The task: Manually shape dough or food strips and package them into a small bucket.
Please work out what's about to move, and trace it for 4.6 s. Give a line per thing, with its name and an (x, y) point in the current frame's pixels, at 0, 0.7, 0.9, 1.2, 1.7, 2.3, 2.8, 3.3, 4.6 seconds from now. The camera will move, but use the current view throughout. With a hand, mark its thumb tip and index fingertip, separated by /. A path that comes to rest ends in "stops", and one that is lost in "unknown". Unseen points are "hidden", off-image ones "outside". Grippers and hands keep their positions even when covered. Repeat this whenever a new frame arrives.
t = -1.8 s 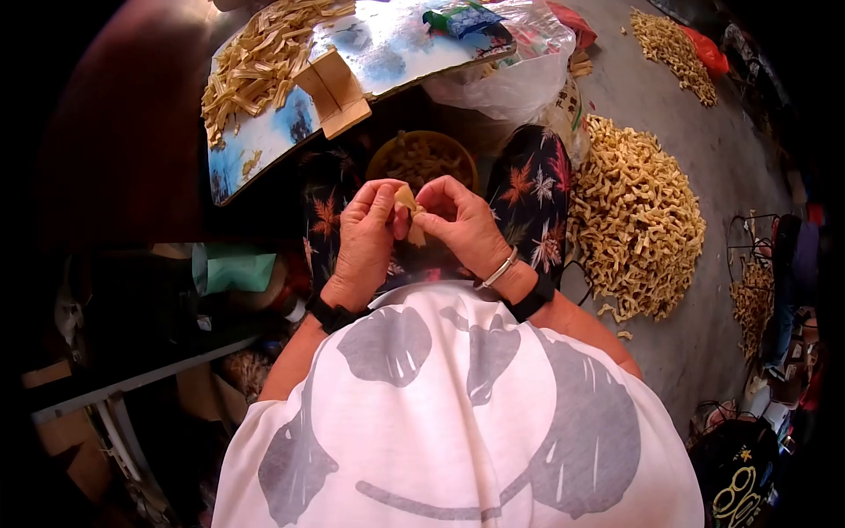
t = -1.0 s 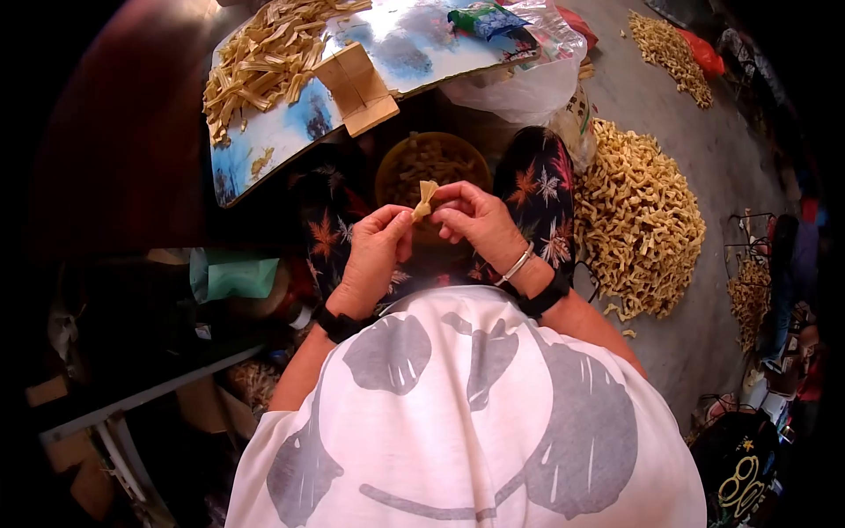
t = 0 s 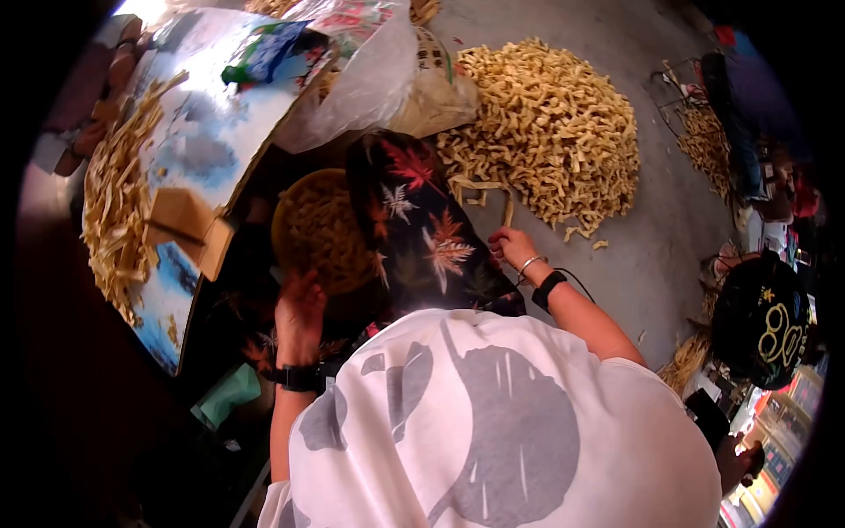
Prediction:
long tofu skin strip: (499, 193) (499, 193) (479, 227) (535, 192) (482, 172) (509, 188) (513, 178) (508, 169) (350, 185)
red plastic string: hidden (482, 274) (482, 274) (482, 274) (484, 276) (486, 279) (503, 270) (564, 273) hidden
left hand: (295, 275)/(297, 268) (320, 263)/(326, 259) (322, 264)/(328, 260) (322, 263)/(327, 259) (506, 216)/(490, 149) (491, 182)/(497, 177) (492, 172)/(495, 167) (485, 159)/(489, 152) (281, 225)/(237, 162)
right hand: (501, 240)/(490, 240) (464, 210)/(454, 202) (489, 214)/(486, 204) (567, 159)/(570, 159) (520, 206)/(513, 190) (494, 291)/(490, 281) (515, 262)/(513, 260) (590, 260)/(594, 258) (444, 143)/(441, 128)

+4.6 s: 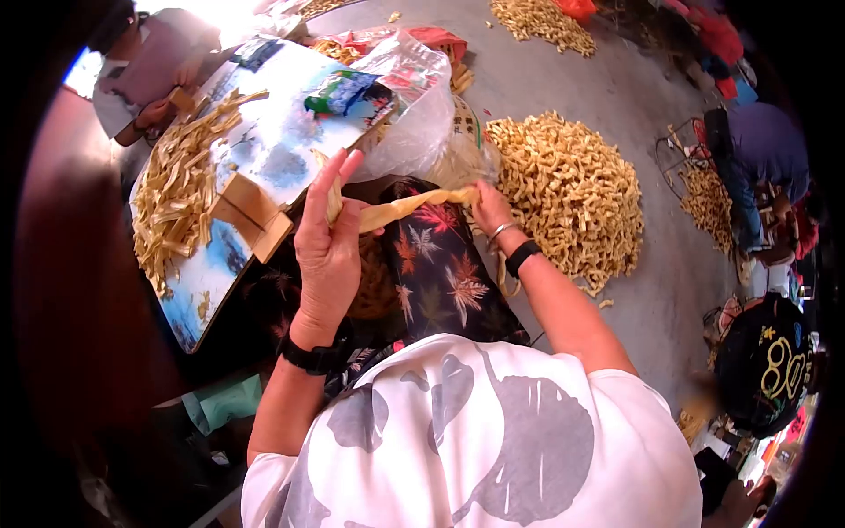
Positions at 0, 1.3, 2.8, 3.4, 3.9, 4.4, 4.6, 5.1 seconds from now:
long tofu skin strip: (393, 210) (357, 273) (343, 294) (330, 285) (323, 295) (336, 304) (322, 296) (327, 284)
left hand: (356, 202)/(337, 150) (344, 291)/(369, 284) (338, 293)/(338, 284) (323, 296)/(335, 284) (323, 293)/(334, 281) (336, 310)/(340, 298) (331, 308)/(333, 303) (327, 302)/(336, 305)
right hand: (469, 194)/(468, 181) (352, 277)/(340, 262) (352, 276)/(339, 284) (352, 281)/(356, 290) (326, 284)/(314, 287) (330, 277)/(330, 281) (326, 289)/(325, 287) (321, 292)/(325, 287)

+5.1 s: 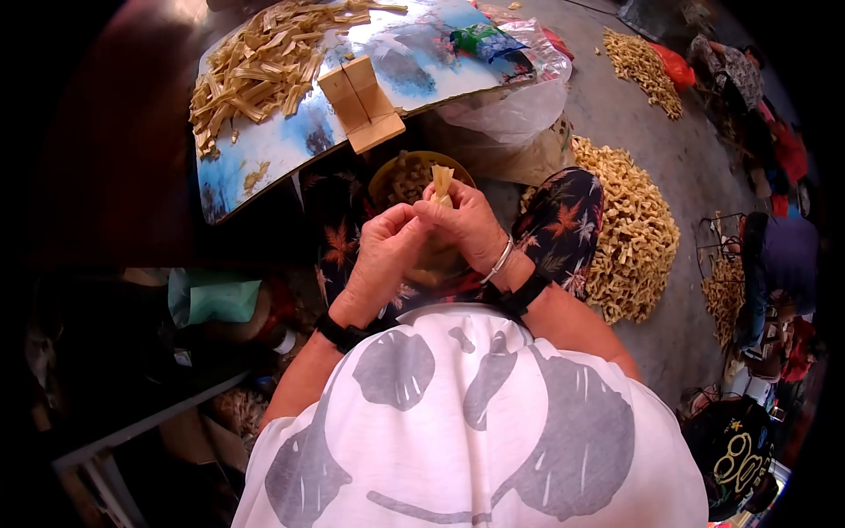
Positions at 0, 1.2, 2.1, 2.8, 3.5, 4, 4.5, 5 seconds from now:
long tofu skin strip: (440, 195) (354, 86) (369, 210) (433, 203) (443, 224) (427, 218) (418, 203) (407, 195)
left hand: (426, 215)/(432, 223) (340, 92)/(337, 97) (361, 192)/(366, 183) (404, 210)/(424, 227) (424, 219)/(442, 195) (415, 223)/(430, 200) (417, 216)/(415, 214) (410, 208)/(414, 195)
right hand: (420, 203)/(423, 200) (374, 71)/(381, 71) (462, 161)/(462, 164) (427, 205)/(428, 202) (456, 198)/(442, 208) (432, 205)/(429, 203) (422, 203)/(418, 210) (422, 212)/(429, 208)

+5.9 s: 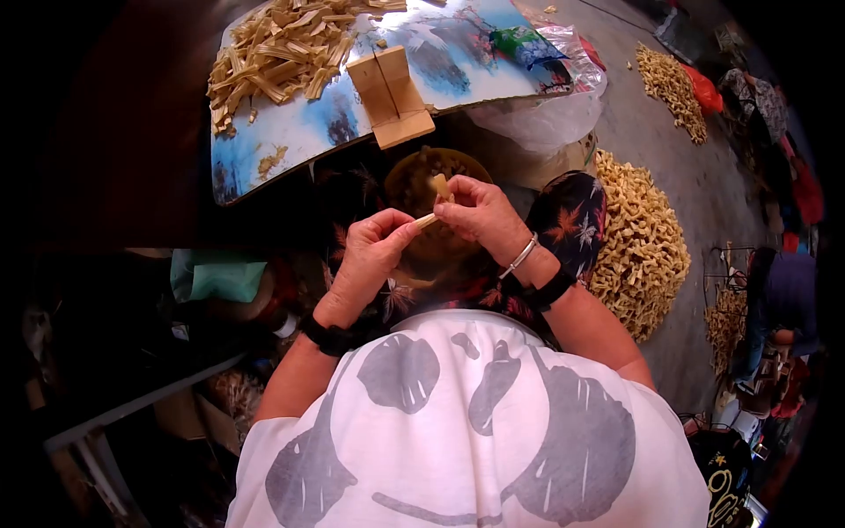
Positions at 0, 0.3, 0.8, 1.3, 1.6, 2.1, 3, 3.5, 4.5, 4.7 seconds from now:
long tofu skin strip: (426, 219) (400, 124) (381, 163) (395, 189) (443, 179) (466, 211) (470, 213) (468, 209) (442, 204) (439, 209)
left hand: (417, 226)/(421, 229) (384, 134)/(384, 138) (372, 82)/(372, 86) (377, 134)/(388, 136) (436, 189)/(441, 179) (474, 212)/(481, 209) (459, 216)/(469, 199) (457, 216)/(455, 205) (441, 216)/(448, 211) (431, 218)/(433, 214)
right hand: (438, 208)/(440, 208) (426, 107)/(423, 106) (406, 73)/(414, 70) (463, 148)/(468, 137) (440, 178)/(435, 166) (468, 258)/(472, 252) (472, 210)/(469, 207) (480, 203)/(465, 202) (442, 193)/(433, 193) (438, 195)/(441, 196)

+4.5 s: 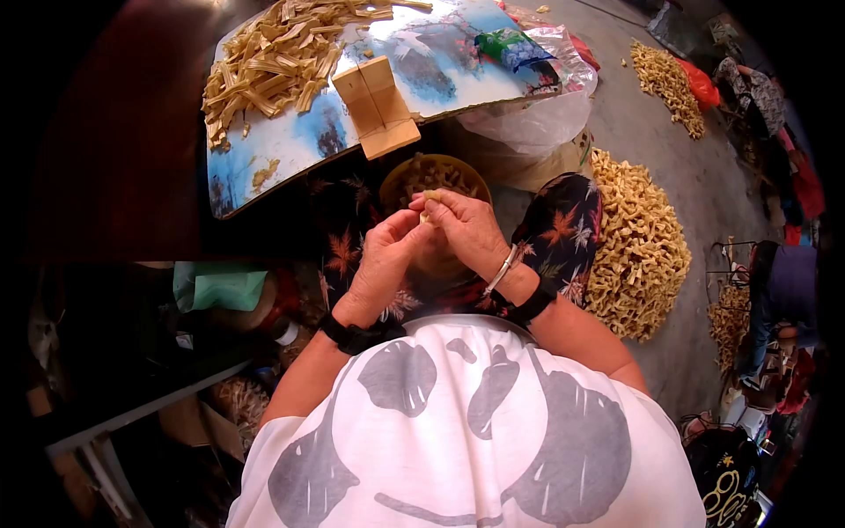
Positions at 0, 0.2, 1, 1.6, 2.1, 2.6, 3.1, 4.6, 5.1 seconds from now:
long tofu skin strip: (429, 211) (426, 217) (380, 186) (363, 184) (411, 193) (443, 231) (445, 233) (409, 201) (439, 210)
left hand: (428, 223)/(436, 219) (419, 225)/(421, 222) (360, 115)/(364, 120) (325, 116)/(338, 117) (407, 196)/(413, 185) (438, 237)/(447, 234) (431, 228)/(449, 209) (425, 213)/(428, 199) (435, 221)/(444, 223)
right hand: (429, 201)/(421, 201) (424, 203)/(428, 204) (392, 84)/(393, 95) (410, 94)/(406, 102) (406, 209)/(412, 192) (439, 262)/(437, 260) (450, 212)/(444, 224) (436, 229)/(440, 221) (432, 198)/(439, 195)

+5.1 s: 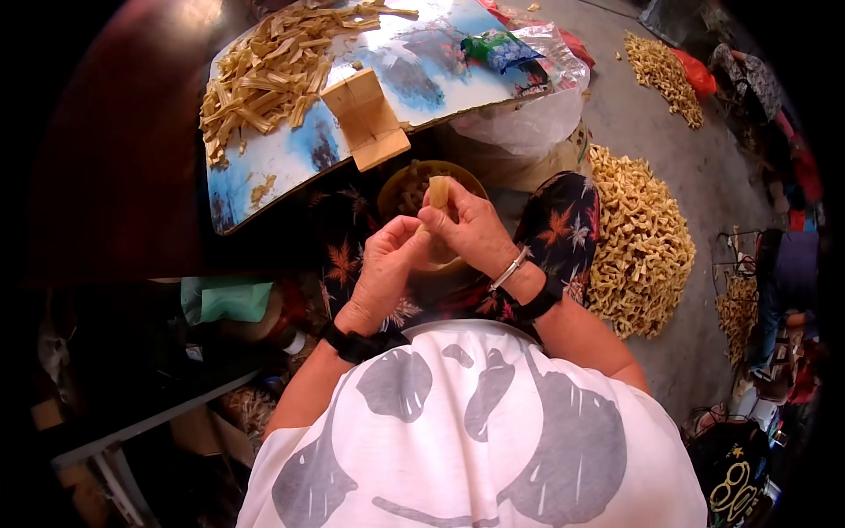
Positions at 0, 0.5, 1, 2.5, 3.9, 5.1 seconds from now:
long tofu skin strip: (430, 218) (397, 205) (360, 102) (432, 219) (435, 220) (427, 237)
left hand: (428, 229)/(437, 231) (382, 216)/(391, 226) (339, 105)/(341, 112) (426, 232)/(438, 234) (426, 234)/(425, 234) (407, 230)/(410, 231)
right hand: (423, 207)/(431, 203) (404, 170)/(410, 178) (379, 88)/(389, 87) (431, 265)/(430, 271) (436, 226)/(431, 227) (417, 218)/(421, 215)

